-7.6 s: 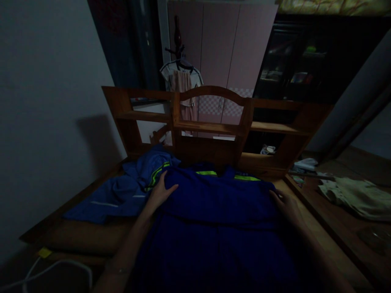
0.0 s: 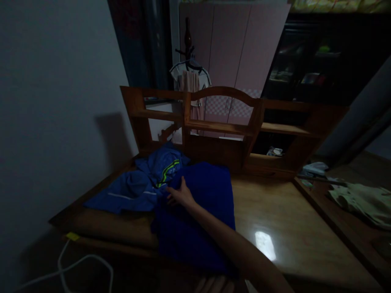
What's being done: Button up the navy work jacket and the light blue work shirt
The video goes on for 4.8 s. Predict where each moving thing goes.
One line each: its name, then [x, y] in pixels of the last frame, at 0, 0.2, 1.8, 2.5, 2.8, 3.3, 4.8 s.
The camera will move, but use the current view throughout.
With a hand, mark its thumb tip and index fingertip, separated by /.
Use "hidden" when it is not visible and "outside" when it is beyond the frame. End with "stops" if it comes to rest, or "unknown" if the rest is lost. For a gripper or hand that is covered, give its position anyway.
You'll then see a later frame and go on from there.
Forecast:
navy work jacket: [200, 216] [196, 217] [219, 226] [315, 160] [331, 217] [323, 233] [329, 233]
right hand: [166, 186]/[181, 174] [184, 176]/[185, 166] [256, 194]/[257, 198] outside unknown

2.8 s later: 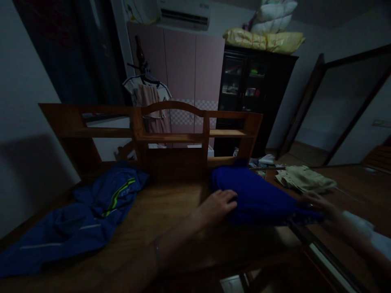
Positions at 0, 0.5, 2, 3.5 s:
navy work jacket: [257, 198] [260, 213] stops
left hand: [228, 208]/[234, 207] [246, 200]/[240, 197] [199, 226]/[201, 237] [154, 230]/[155, 247]

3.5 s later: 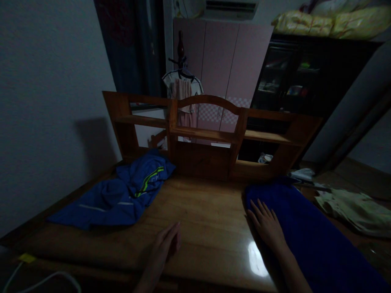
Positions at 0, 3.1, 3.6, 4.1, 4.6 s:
light blue work shirt: [121, 195] [168, 232] [183, 230] [194, 238] [181, 254]
left hand: [179, 225]/[178, 242] [112, 278]/[120, 247] unknown
right hand: [251, 215]/[252, 202] [256, 205]/[254, 199] [292, 189]/[289, 189] [270, 154]/[265, 152] [259, 207]/[253, 191]

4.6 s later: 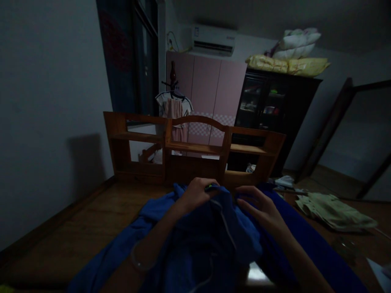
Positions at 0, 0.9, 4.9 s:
light blue work shirt: [186, 240] [187, 248] [200, 236]
left hand: [221, 190]/[222, 190] [204, 176]/[195, 173] [195, 188]/[198, 190]
right hand: [241, 202]/[237, 192] [263, 216]/[255, 206] [221, 186]/[222, 181]

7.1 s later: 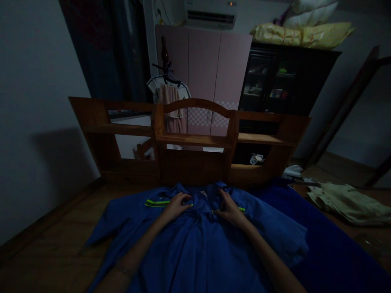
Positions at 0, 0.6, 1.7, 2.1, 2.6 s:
light blue work shirt: [200, 243] [198, 246] [200, 248] [203, 251] [201, 255]
left hand: [191, 205]/[192, 199] [193, 213]/[193, 205] [193, 204]/[193, 203] [199, 203]/[198, 202] [200, 209]/[201, 205]
right hand: [216, 210]/[219, 189] [216, 215]/[214, 206] [213, 208]/[208, 205] [215, 200]/[211, 198] [205, 213]/[201, 209]

